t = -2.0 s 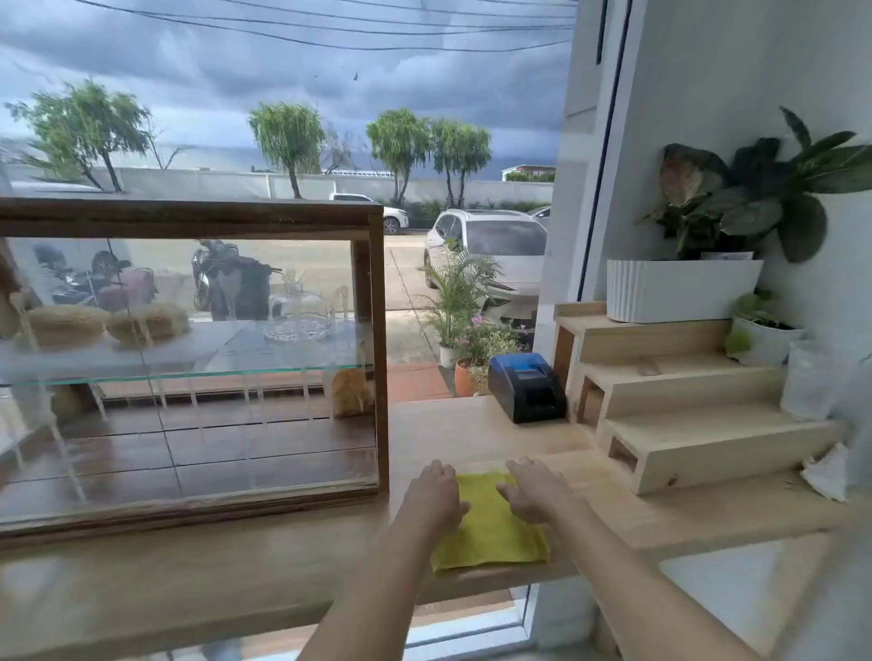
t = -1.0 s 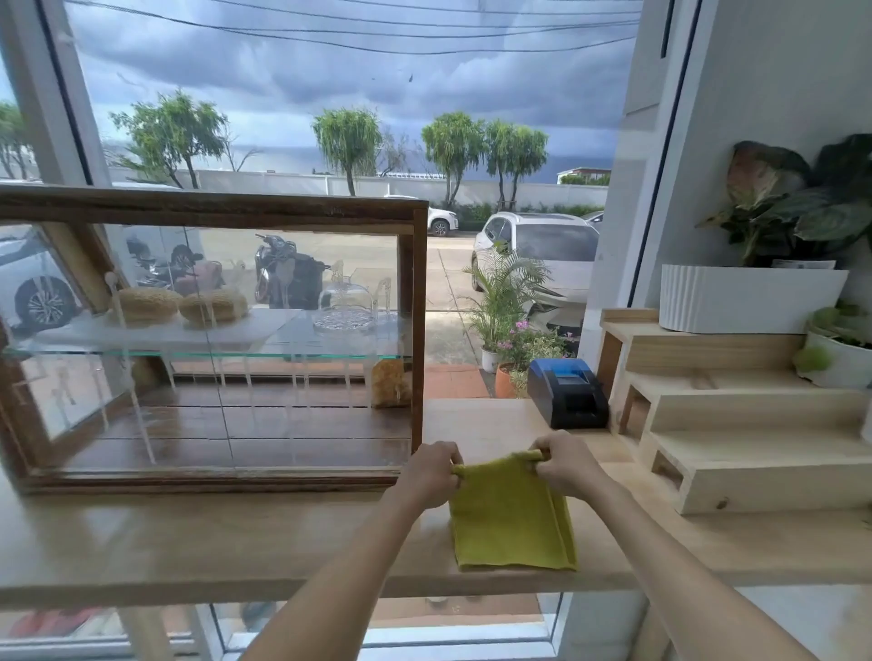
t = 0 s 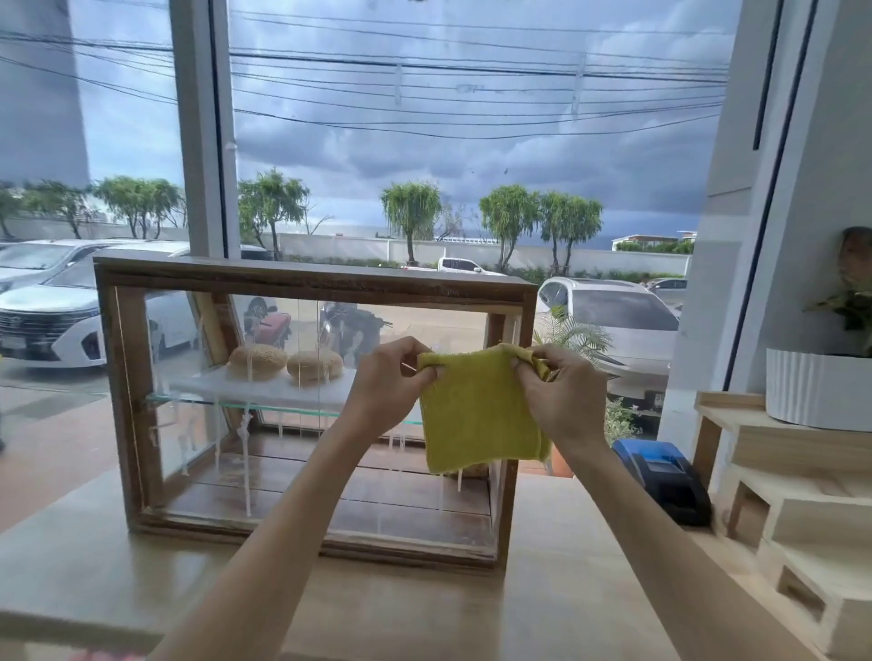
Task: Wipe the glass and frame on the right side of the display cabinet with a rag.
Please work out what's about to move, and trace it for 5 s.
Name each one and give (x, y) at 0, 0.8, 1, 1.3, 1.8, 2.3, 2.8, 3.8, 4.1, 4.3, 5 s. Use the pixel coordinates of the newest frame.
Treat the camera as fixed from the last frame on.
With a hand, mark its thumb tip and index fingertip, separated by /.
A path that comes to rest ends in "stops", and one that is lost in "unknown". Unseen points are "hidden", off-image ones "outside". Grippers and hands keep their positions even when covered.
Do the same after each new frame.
yellow rag: (481, 408) (469, 365) (475, 366) (472, 364) (475, 412) (476, 506) (466, 485) (453, 356) (440, 399) (438, 465) (448, 378)
left hand: (439, 368)/(432, 368) (419, 304)/(408, 283) (423, 316)/(414, 260) (449, 310)/(439, 257) (456, 310)/(436, 276) (456, 311)/(439, 275) (457, 311)/(433, 275) (454, 311)/(435, 272) (457, 309)/(432, 278) (466, 314)/(438, 277) (467, 311)/(438, 276)
right hand: (516, 356)/(519, 356) (462, 367)/(494, 334) (458, 360)/(494, 325) (444, 358)/(486, 319) (466, 431)/(464, 383) (478, 532)/(467, 481) (471, 496)/(477, 447) (452, 376)/(440, 335) (455, 422)/(420, 390) (449, 471)/(421, 456) (457, 388)/(429, 370)

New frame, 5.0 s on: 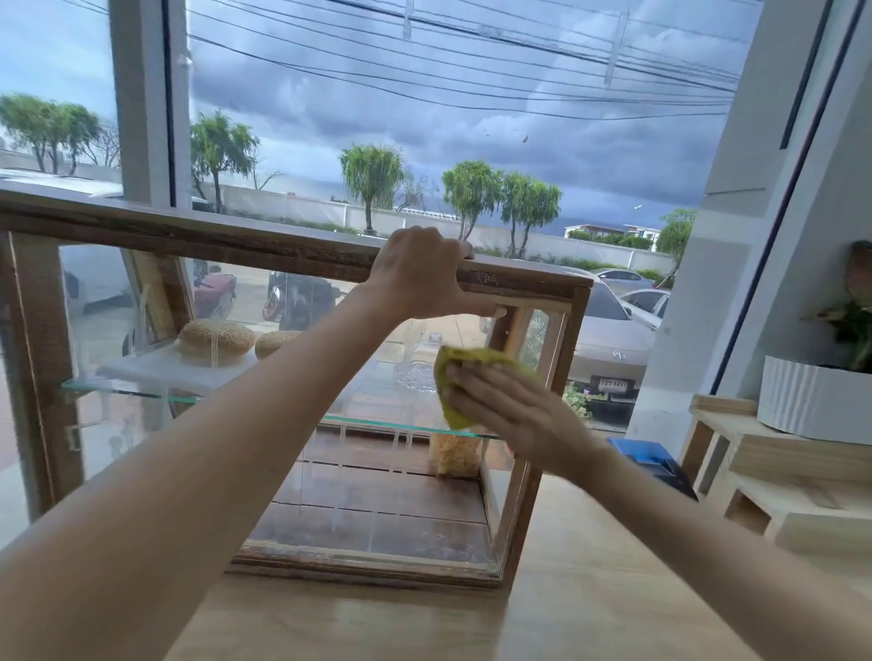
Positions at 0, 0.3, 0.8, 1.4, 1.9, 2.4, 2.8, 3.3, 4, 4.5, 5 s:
yellow rag: (474, 384) (463, 384) (440, 531) (452, 436) (403, 342) (385, 444) (380, 544) (410, 380) (383, 550) (401, 365) (366, 359)
left hand: (505, 306)/(462, 258) (506, 306)/(460, 259) (508, 307)/(460, 263) (450, 304)/(423, 248) (443, 299)/(409, 249) (444, 298)/(400, 265) (445, 298)/(400, 261) (450, 301)/(399, 261) (449, 299)/(398, 262) (395, 299)/(364, 245) (377, 290)/(339, 254)
right hand: (482, 396)/(452, 374) (494, 422)/(442, 379) (453, 544)/(421, 529) (468, 453)/(436, 433) (435, 367)/(386, 333) (418, 467)/(372, 435) (397, 558)/(370, 540) (438, 410)/(390, 376) (399, 573)/(373, 559) (431, 384)/(383, 359) (393, 388)/(347, 354)

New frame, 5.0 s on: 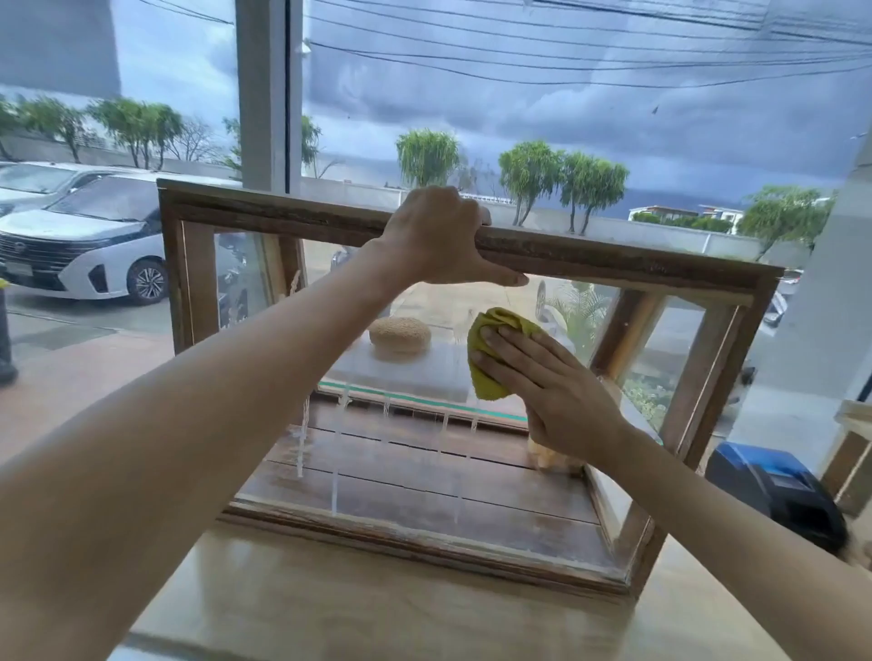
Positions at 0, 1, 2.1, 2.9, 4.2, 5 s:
yellow rag: (501, 352) (475, 539) (428, 428) (454, 533) (649, 582) (629, 484)
left hand: (532, 280)/(475, 242) (532, 284)/(476, 249) (530, 278)/(472, 244) (533, 281)/(475, 248) (542, 290)/(477, 252) (568, 289)/(505, 251)
right hand: (528, 382)/(482, 346) (481, 550)/(460, 540) (462, 451)/(415, 419) (474, 551)/(443, 536) (661, 635)/(616, 582) (612, 536)/(635, 469)

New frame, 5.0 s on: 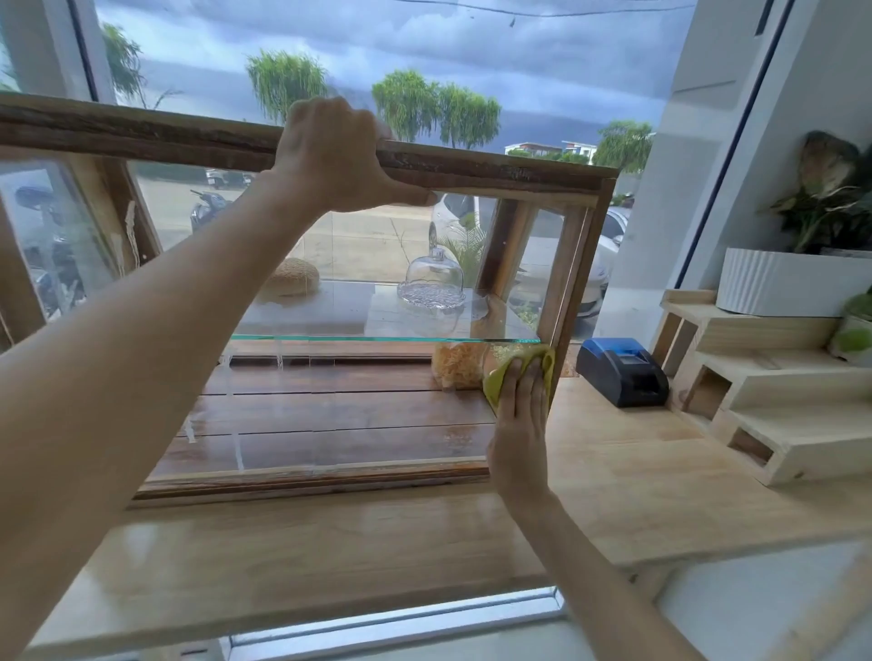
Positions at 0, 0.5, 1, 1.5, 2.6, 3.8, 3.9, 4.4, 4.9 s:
yellow rag: (518, 377) (504, 446) (503, 471) (436, 479) (476, 476) (379, 344) (352, 341) (412, 465) (515, 463)
right hand: (508, 423)/(521, 363) (491, 503)/(504, 448) (487, 504)/(506, 450) (418, 548)/(428, 475) (500, 495)/(448, 455) (400, 368)/(360, 332) (382, 364)/(337, 332) (426, 472)/(390, 464) (526, 479)/(487, 457)

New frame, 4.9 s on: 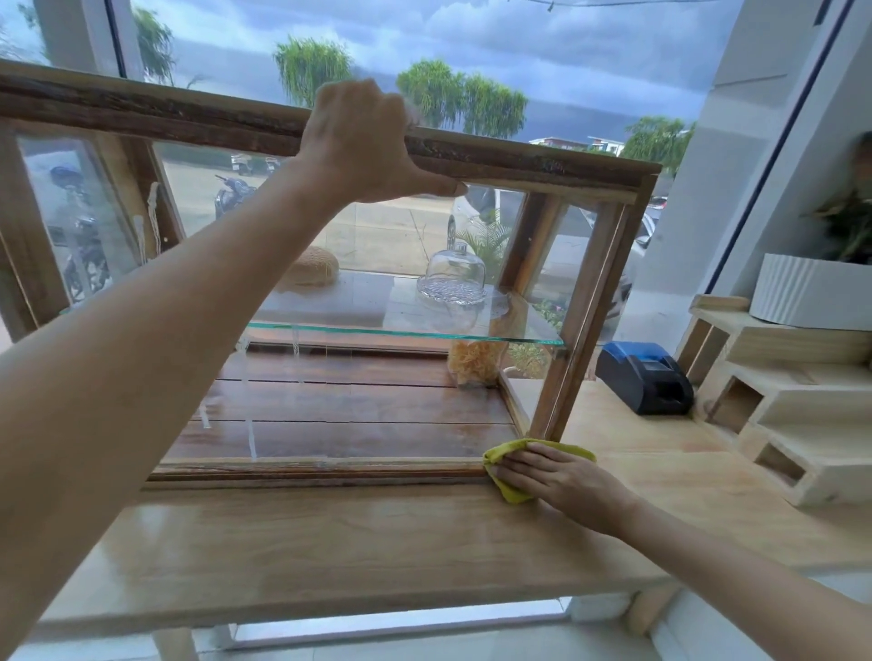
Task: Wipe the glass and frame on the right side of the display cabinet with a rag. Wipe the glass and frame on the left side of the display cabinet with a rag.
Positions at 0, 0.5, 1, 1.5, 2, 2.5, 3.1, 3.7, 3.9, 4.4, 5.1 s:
yellow rag: (530, 467) (562, 480) (548, 474) (451, 320) (371, 258) (329, 225) (320, 400) (282, 396) (288, 285) (268, 228) (270, 389)
left hand: (478, 187)/(400, 153) (476, 189)/(400, 150) (481, 188)/(408, 150) (422, 179)/(388, 126) (251, 157)/(231, 92) (229, 153)/(220, 84) (231, 157)/(227, 84) (222, 159)/(223, 85) (217, 158)/(220, 79) (137, 144)/(140, 73) (136, 146)/(140, 68)
right hand: (541, 485)/(501, 460) (554, 524)/(540, 483) (542, 483)/(518, 465) (470, 341)/(458, 282) (377, 287)/(366, 228) (327, 249)/(312, 187) (328, 420)/(283, 382) (288, 405)/(249, 382) (322, 313)/(260, 256) (272, 256)/(229, 195) (287, 411)/(232, 368)

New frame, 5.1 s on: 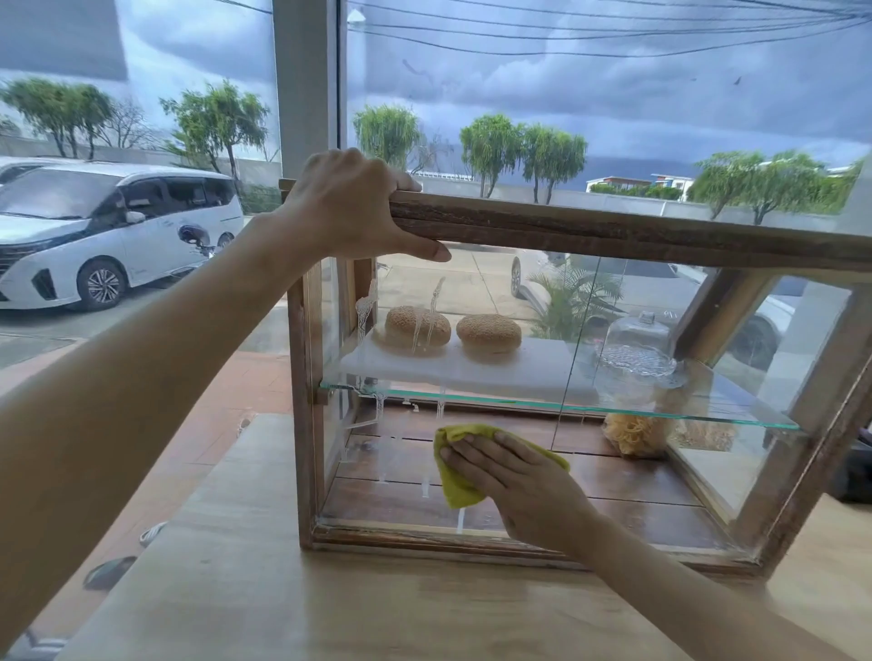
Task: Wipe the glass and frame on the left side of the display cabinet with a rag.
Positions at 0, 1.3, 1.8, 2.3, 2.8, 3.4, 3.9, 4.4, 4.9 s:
yellow rag: (485, 463) (510, 293) (502, 358) (477, 516) (492, 435) (477, 290) (435, 347) (429, 506) (424, 495)
left hand: (455, 254)/(426, 180) (452, 252)/(421, 190) (449, 254)/(427, 184) (449, 254)/(427, 182) (417, 239)/(381, 188) (410, 237)/(380, 187) (411, 236)/(374, 196) (412, 235)/(382, 192) (414, 248)/(380, 187)
right hand: (499, 486)/(452, 441) (540, 300)/(472, 277) (517, 367)/(463, 341) (482, 526)/(450, 508) (504, 438)/(461, 421) (500, 298)/(437, 270) (451, 354)/(399, 332) (428, 515)/(399, 498) (421, 495)/(386, 488)

